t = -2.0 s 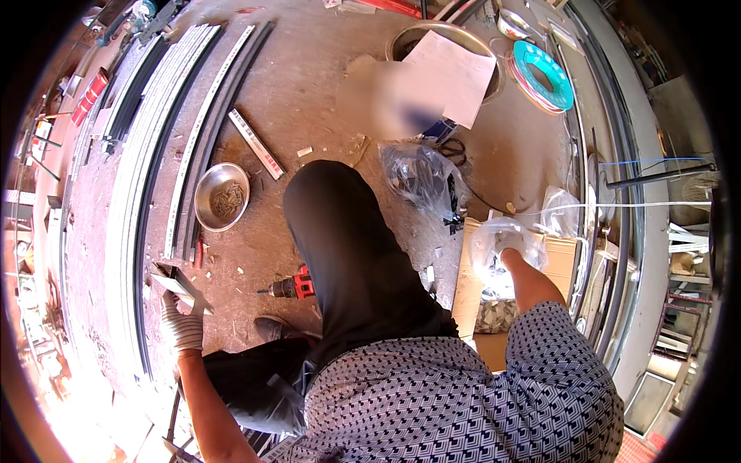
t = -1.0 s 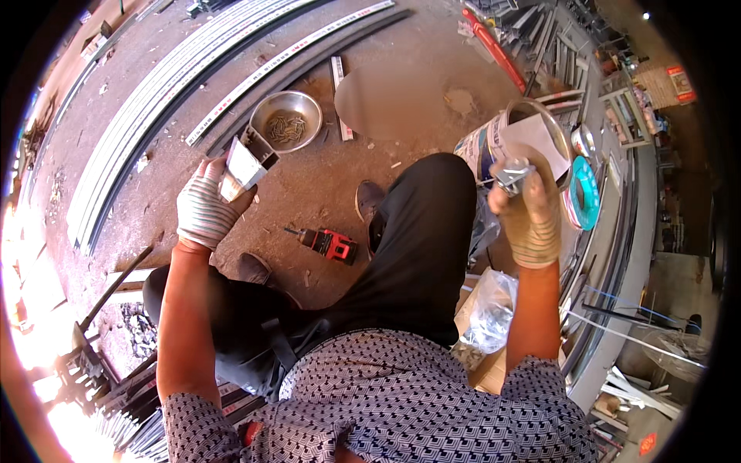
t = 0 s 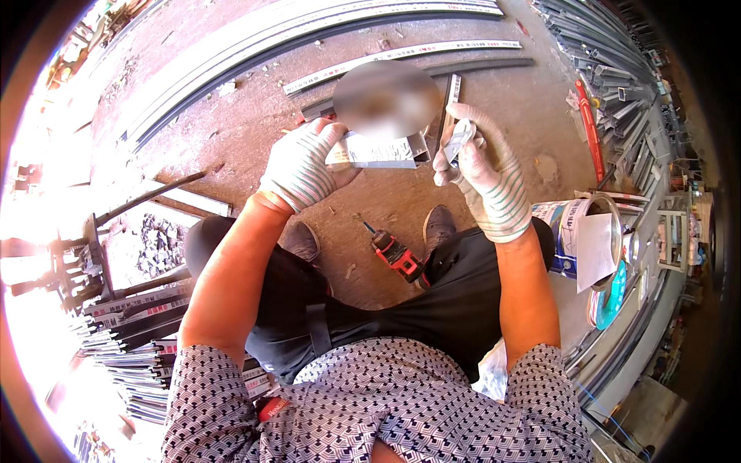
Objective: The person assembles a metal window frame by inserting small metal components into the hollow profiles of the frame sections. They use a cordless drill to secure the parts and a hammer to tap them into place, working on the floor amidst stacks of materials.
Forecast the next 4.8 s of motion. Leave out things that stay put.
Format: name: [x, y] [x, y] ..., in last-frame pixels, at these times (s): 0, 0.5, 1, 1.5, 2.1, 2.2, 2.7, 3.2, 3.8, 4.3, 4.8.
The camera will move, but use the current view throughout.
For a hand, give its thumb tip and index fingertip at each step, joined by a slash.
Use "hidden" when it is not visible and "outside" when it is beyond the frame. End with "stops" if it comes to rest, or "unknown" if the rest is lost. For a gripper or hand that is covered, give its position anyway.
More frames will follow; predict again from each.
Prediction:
short aluminum frame profile: [370, 150] [371, 150] [372, 155] [371, 158] [373, 156] [371, 156] [375, 164] [377, 153] [366, 155] [368, 166] [352, 151]
small metal roller insert: [459, 141] [465, 144] [447, 149] [442, 158] [444, 153] [443, 154] [436, 162] [426, 144] [414, 153] [400, 164] hidden
left hand: [352, 164]/[350, 122] [353, 161]/[353, 121] [349, 165]/[345, 127] [346, 166]/[343, 132] [347, 163]/[346, 131] [346, 163]/[345, 131] [346, 168]/[348, 135] [350, 167]/[350, 131] [358, 163]/[359, 123] [365, 179]/[374, 129] [355, 162]/[354, 129]
right hand: [471, 146]/[452, 110] [453, 158]/[450, 125] [435, 165]/[443, 123] [433, 173]/[436, 130] [438, 168]/[445, 139] [438, 168]/[444, 138] [435, 177]/[432, 128] [428, 162]/[417, 144] [408, 175]/[414, 150] [393, 187]/[398, 164] [576, 206]/[562, 200]

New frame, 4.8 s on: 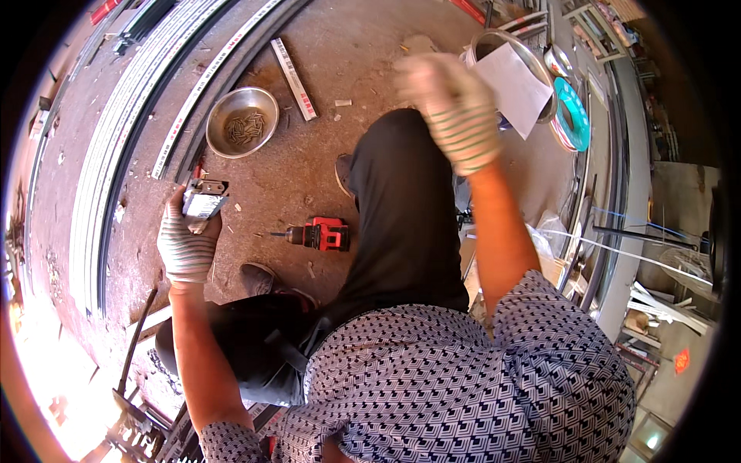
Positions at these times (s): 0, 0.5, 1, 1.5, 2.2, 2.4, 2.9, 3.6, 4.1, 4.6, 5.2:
short aluminum frame profile: [203, 201] [191, 212] [187, 225] [186, 220] [187, 219] [187, 222] [186, 220] stops
clear plastic bag of black parts: hidden [453, 166] [453, 166] [445, 161] [446, 157] [440, 148] [436, 139] [440, 143] [443, 130] [446, 165] [437, 137]
left hand: [213, 206]/[189, 186] [208, 214]/[190, 202] [204, 228]/[187, 213] [202, 226]/[185, 212] [207, 221]/[188, 214] [205, 223]/[188, 216] [204, 226]/[189, 213] [207, 223]/[194, 210] stops
right hand: [416, 73]/[405, 77] [479, 185]/[477, 189] [474, 209]/[476, 213] [447, 198]/[454, 190] [450, 117]/[450, 124] [440, 108]/[438, 116] [437, 100]/[436, 104] [440, 165]/[442, 145] [460, 125]/[468, 133] [469, 127]/[474, 130] [436, 143]/[445, 134]

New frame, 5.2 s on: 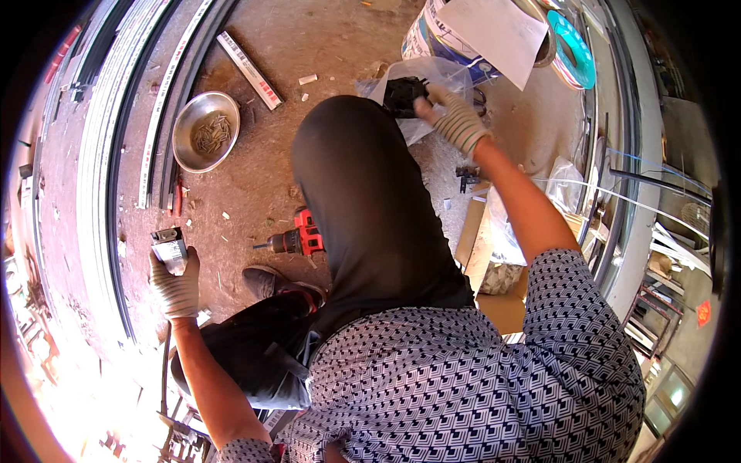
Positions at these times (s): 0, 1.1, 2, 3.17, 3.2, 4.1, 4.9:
short aluminum frame profile: [170, 250] [165, 252] [165, 268] [160, 263] stops
bunch of black plastic pieces: [469, 174] [469, 174] [469, 174] [450, 170] [450, 171] [443, 177] [434, 181]
left hand: [188, 249]/[171, 246] [186, 249]/[169, 245] [184, 265]/[166, 257] stops
right hand: [413, 107]/[425, 92] [467, 104]/[469, 96] [450, 180]/[475, 186] [450, 197]/[463, 199] [448, 197]/[460, 199] [448, 171]/[461, 180] [443, 182]/[444, 187]

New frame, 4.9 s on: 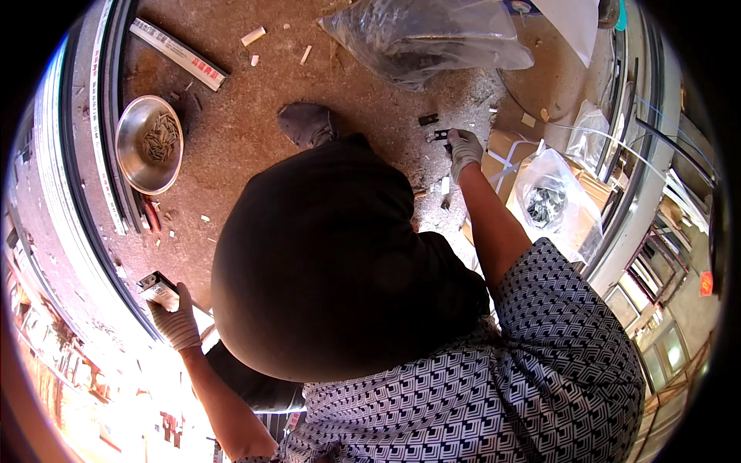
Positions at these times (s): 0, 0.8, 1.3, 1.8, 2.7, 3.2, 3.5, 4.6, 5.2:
short aluminum frame profile: [160, 291] [159, 289] [158, 291] [155, 290] [158, 293] [161, 291] [164, 289] [194, 333] [161, 338]
bunch of black plastic pieces: [440, 137] [437, 139] [454, 109] [513, 31] hidden hidden hidden hidden hidden
black plastic end cap: [428, 119] [428, 119] [428, 119] [428, 119] [428, 119] [417, 120] [381, 144] [152, 354] [126, 365]
left hand: [176, 285]/[158, 281] [176, 284]/[161, 279] [176, 283]/[157, 281] [173, 281]/[155, 280] [177, 284]/[160, 283] [181, 282]/[163, 281] [179, 282]/[164, 283] [213, 335]/[168, 327] [174, 333]/[138, 339]
right hand: [450, 127]/[451, 131] [440, 113]/[437, 120] [469, 93]/[466, 100] [533, 39]/[524, 38] [435, 113]/[446, 120] [424, 107]/[430, 111] [351, 70]/[354, 78] [115, 323]/[106, 320] [125, 329]/[117, 310]

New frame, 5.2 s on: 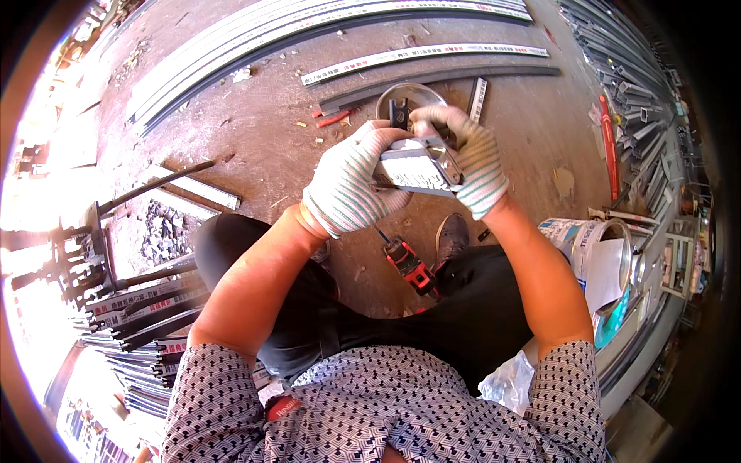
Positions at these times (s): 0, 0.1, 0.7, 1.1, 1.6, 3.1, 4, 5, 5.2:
short aluminum frame profile: [403, 170] [403, 171] [401, 170] [390, 148] [383, 144] [384, 141] [384, 140] [380, 137] [375, 137]
black plastic end cap: [398, 113] [402, 113] [463, 92] [466, 122] [453, 132] [441, 123] [433, 119] [414, 124] [402, 125]
left hand: [406, 187]/[408, 141] [407, 186]/[411, 140] [405, 185]/[412, 140] [395, 160]/[391, 117] [393, 159]/[390, 114] [389, 158]/[387, 111] [387, 158]/[384, 113] [390, 159]/[372, 122] [390, 161]/[368, 125]
right hand: [417, 126]/[417, 117] [418, 131]/[415, 119] [470, 97]/[461, 89] [483, 118]/[471, 99] [450, 151]/[454, 118] [443, 144]/[451, 118] [434, 142]/[442, 115] [405, 145]/[412, 100] [399, 146]/[402, 103]

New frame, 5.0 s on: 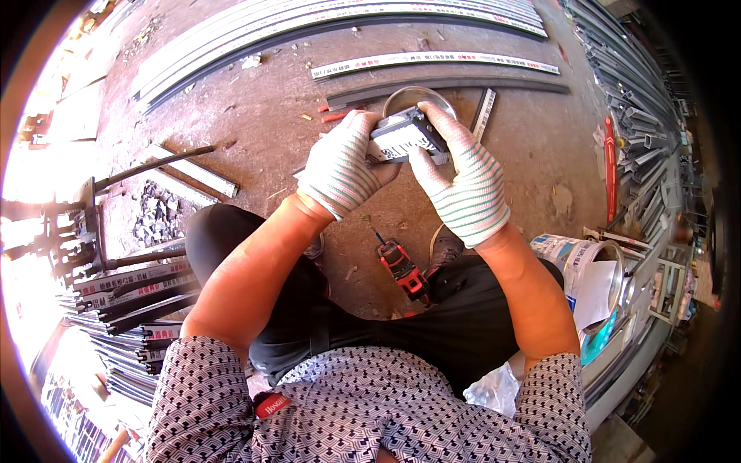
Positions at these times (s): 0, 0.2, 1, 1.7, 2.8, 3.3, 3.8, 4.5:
short aluminum frame profile: [391, 139] [386, 139] [336, 164] [336, 181] [346, 176] [323, 156] [284, 132] [280, 108]
black plastic end cap: [430, 131] [418, 129] [333, 155] hidden hidden [334, 149] [287, 106] [274, 94]
left hand: [398, 162]/[384, 123] [398, 164]/[380, 125] [347, 159]/[355, 150] [342, 162]/[351, 158] [350, 165]/[359, 161] [323, 144]/[331, 140] [279, 99]/[289, 103] [264, 86]/[279, 96]
right hand: [417, 150]/[429, 106] [410, 150]/[418, 108] [356, 175]/[344, 145] [350, 169]/[345, 152] [356, 167]/[362, 149] [367, 163]/[367, 160] [392, 205]/[399, 205] [382, 102]/[388, 85]

